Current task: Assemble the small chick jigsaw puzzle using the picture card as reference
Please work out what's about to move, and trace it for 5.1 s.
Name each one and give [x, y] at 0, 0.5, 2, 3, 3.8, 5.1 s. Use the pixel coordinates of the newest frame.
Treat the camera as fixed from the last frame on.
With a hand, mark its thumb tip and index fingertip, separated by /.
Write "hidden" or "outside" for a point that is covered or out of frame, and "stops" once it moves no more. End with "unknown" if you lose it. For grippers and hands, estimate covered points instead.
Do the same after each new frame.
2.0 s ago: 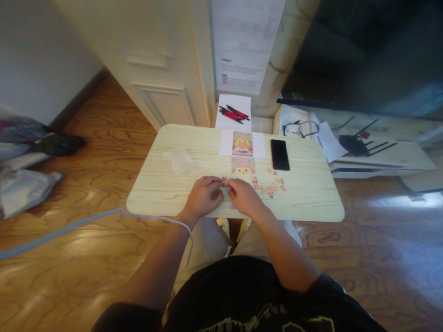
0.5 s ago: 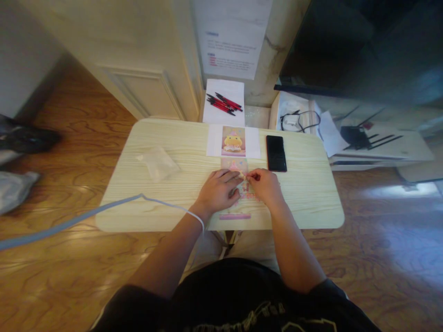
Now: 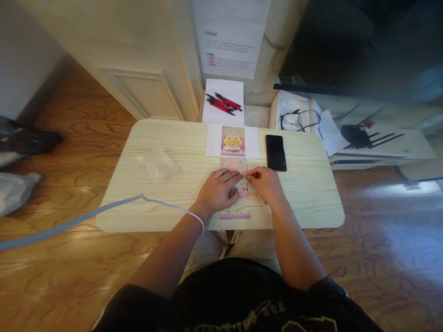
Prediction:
left hand: [237, 191]/[244, 178] [237, 192]/[245, 180] [221, 189]/[229, 174] [232, 201]/[230, 171] [228, 199]/[227, 169] [215, 186]/[226, 172]
right hand: [248, 176]/[247, 177] [248, 176]/[249, 178] [255, 186]/[249, 183] [241, 196]/[241, 180] [240, 199]/[240, 178] [241, 193]/[243, 182]

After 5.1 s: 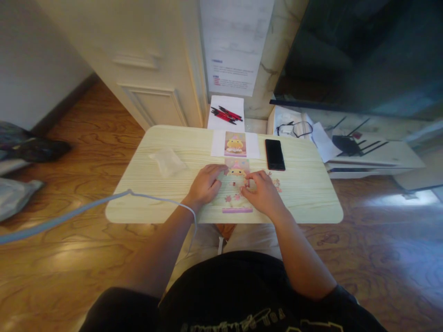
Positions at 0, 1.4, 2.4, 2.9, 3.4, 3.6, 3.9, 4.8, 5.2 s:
small pink puzzle piece: [243, 184] [241, 183] [246, 175] stops
left hand: [219, 182]/[229, 169] [223, 183]/[231, 174] [223, 183]/[231, 174] [223, 183]/[231, 174] [223, 183]/[231, 173] [225, 187]/[235, 174] [227, 187]/[236, 175] stops
right hand: [244, 188]/[245, 178] [243, 185]/[242, 184] [250, 179]/[247, 179] [248, 179]/[246, 180] [250, 177]/[247, 180] [253, 181]/[250, 180] [249, 188]/[247, 186] [253, 191]/[249, 190] [254, 190]/[249, 188]

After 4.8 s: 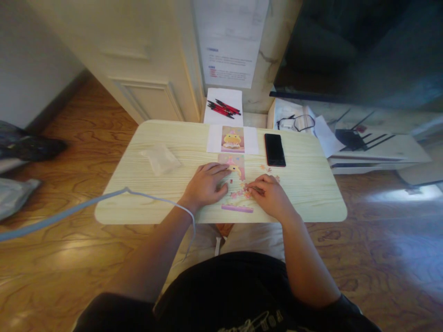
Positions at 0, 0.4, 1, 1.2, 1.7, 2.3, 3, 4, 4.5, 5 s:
small reddish puzzle piece: hidden hidden hidden hidden hidden [210, 179] [212, 185] [260, 177] [254, 177] [249, 180]
left hand: [227, 186]/[233, 173] [226, 186]/[233, 173] [226, 185]/[232, 173] [226, 186]/[232, 173] [221, 180]/[231, 170] [206, 169]/[219, 164] [207, 168]/[218, 166] [225, 184]/[232, 171] stops
right hand: [251, 190]/[246, 188] [252, 189]/[247, 186] [253, 187]/[244, 185] [257, 187]/[246, 186] [250, 191]/[243, 189] [241, 191]/[235, 189] [212, 185]/[217, 184] [262, 180]/[259, 178] [255, 179]/[253, 179] [252, 181]/[249, 180]

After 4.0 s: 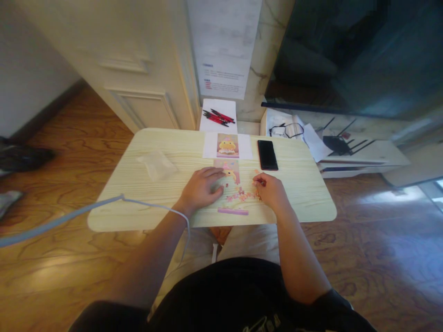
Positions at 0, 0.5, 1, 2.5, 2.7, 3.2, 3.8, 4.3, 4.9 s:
small reddish puzzle piece: [255, 181] [249, 181] [244, 184] [246, 183] [247, 185] [243, 190] hidden hidden hidden
right hand: [257, 183]/[253, 182] [250, 183]/[248, 182] [247, 185]/[244, 184] [246, 185]/[246, 185] [248, 186]/[247, 186] [248, 192]/[242, 191] [249, 190]/[240, 188] [239, 198]/[236, 195] [244, 198]/[234, 198]

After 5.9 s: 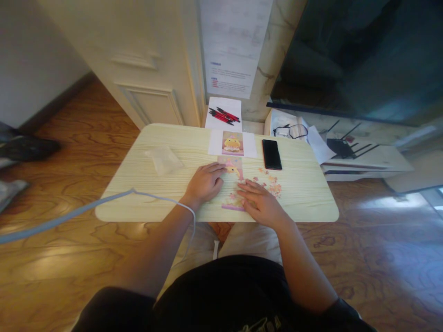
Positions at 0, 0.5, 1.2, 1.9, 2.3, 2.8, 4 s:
partly assembled chick puzzle section: [230, 165] [230, 165] [231, 173] [234, 176] [233, 178] [233, 176] [232, 173]
purple puzzle edge strip: [235, 207] [235, 207] [228, 200] [231, 201] [230, 201] [229, 201] [240, 202]
left hand: [220, 179]/[229, 171] [221, 180]/[229, 173] [221, 182]/[231, 175] [222, 186]/[233, 183] [223, 187]/[232, 185] [222, 186]/[232, 183] [238, 195]/[244, 180]
right hand: [244, 203]/[235, 193] [253, 200]/[246, 195] [240, 200]/[239, 194] [246, 202]/[246, 199] [246, 202]/[247, 199] [243, 203]/[242, 202] [282, 193]/[278, 186]

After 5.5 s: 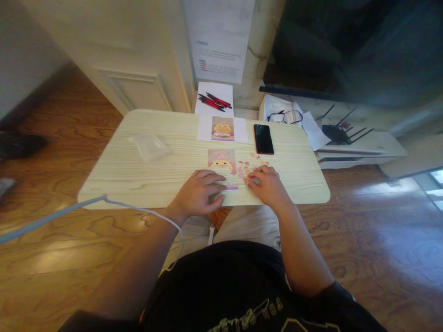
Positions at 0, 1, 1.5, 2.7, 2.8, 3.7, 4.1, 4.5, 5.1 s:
small patterned puzzle piece: [246, 179] [245, 180] [238, 177] [221, 177] stops
left hand: [222, 198]/[228, 191] [220, 191]/[223, 185] [219, 194]/[226, 191] [217, 179]/[219, 163] [218, 180]/[219, 164] [212, 182]/[220, 169] [212, 182]/[220, 169] [212, 183]/[220, 168] [212, 181]/[217, 165]
right hand: [248, 180]/[247, 179] [247, 181]/[248, 180] [240, 179]/[241, 179] [233, 184]/[223, 180] [231, 183]/[222, 178] [229, 190]/[224, 178] stops

